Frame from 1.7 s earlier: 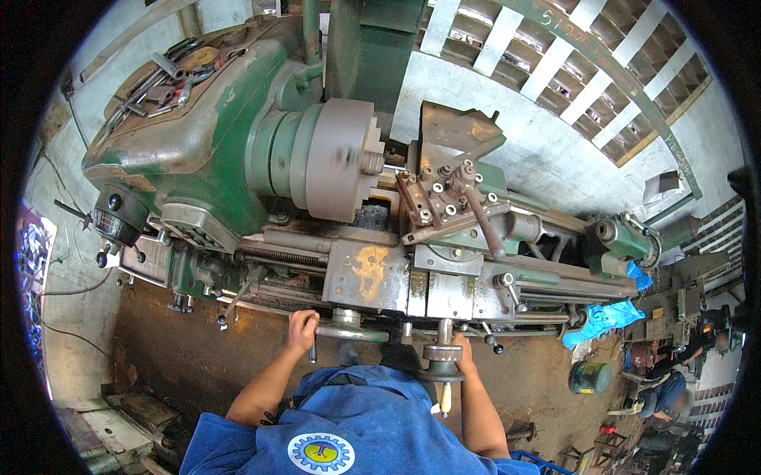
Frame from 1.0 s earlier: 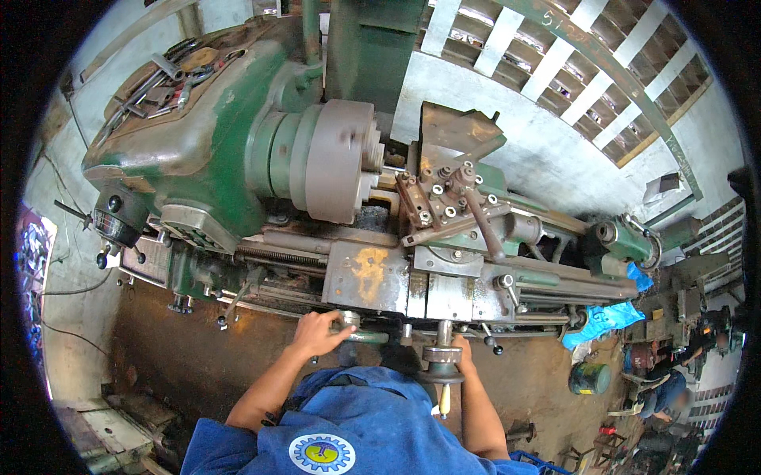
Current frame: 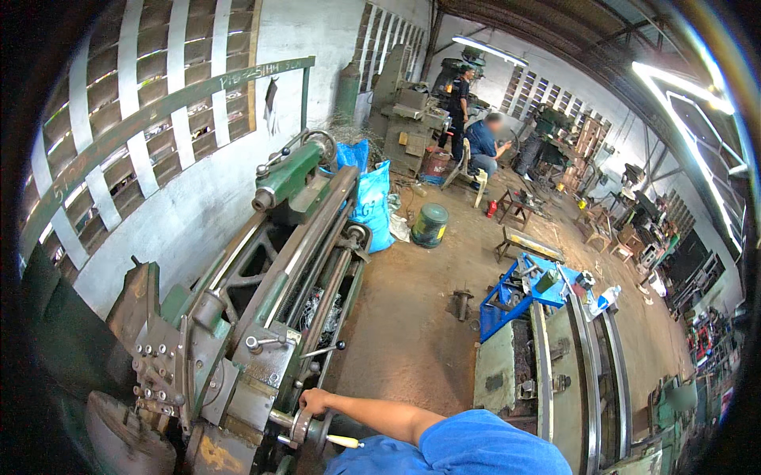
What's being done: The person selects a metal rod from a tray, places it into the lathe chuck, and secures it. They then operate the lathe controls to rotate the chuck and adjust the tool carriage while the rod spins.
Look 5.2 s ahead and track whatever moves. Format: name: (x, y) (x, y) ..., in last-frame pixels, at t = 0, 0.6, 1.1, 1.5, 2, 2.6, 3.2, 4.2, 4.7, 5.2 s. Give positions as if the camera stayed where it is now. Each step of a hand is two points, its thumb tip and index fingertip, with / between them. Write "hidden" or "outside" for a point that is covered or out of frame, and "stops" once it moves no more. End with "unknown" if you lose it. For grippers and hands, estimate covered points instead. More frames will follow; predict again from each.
right hand: (303, 416)/(305, 408) (308, 411)/(304, 406) (302, 416)/(302, 411) (300, 412)/(299, 410) (313, 375)/(318, 384) (307, 369)/(309, 386) (294, 383)/(300, 394) (306, 371)/(310, 374) (300, 368)/(302, 372) (302, 367)/(308, 374)

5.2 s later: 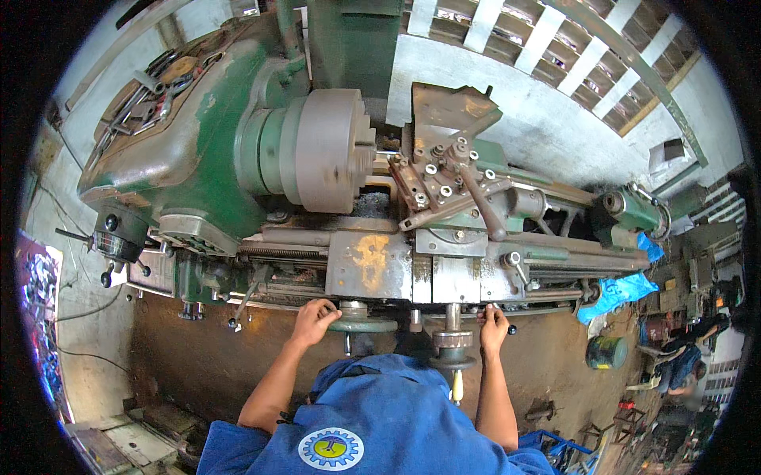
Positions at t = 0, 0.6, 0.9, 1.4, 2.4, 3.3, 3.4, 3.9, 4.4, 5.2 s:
right hand: (490, 305)/(483, 313) (456, 328)/(459, 324) (460, 331)/(456, 329) (454, 337)/(455, 328) (456, 335)/(458, 328) stops

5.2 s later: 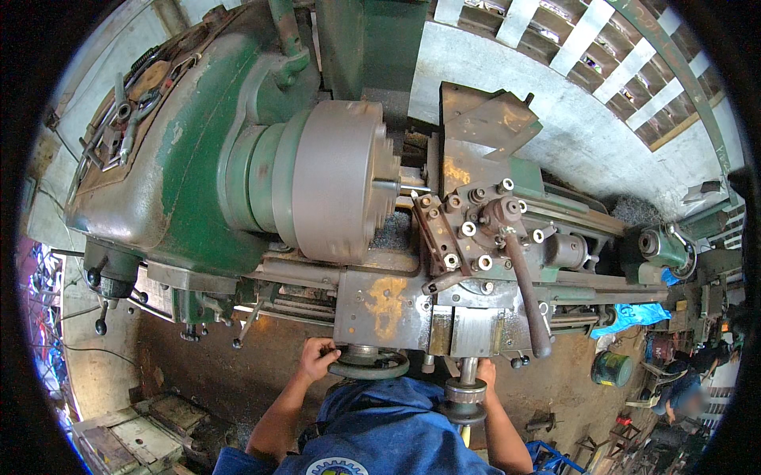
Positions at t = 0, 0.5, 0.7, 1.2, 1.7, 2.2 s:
left hand: (339, 350)/(329, 352) (337, 350)/(328, 353) (336, 350)/(328, 352) (335, 349)/(329, 351) (349, 348)/(339, 351) (372, 359)/(352, 352)

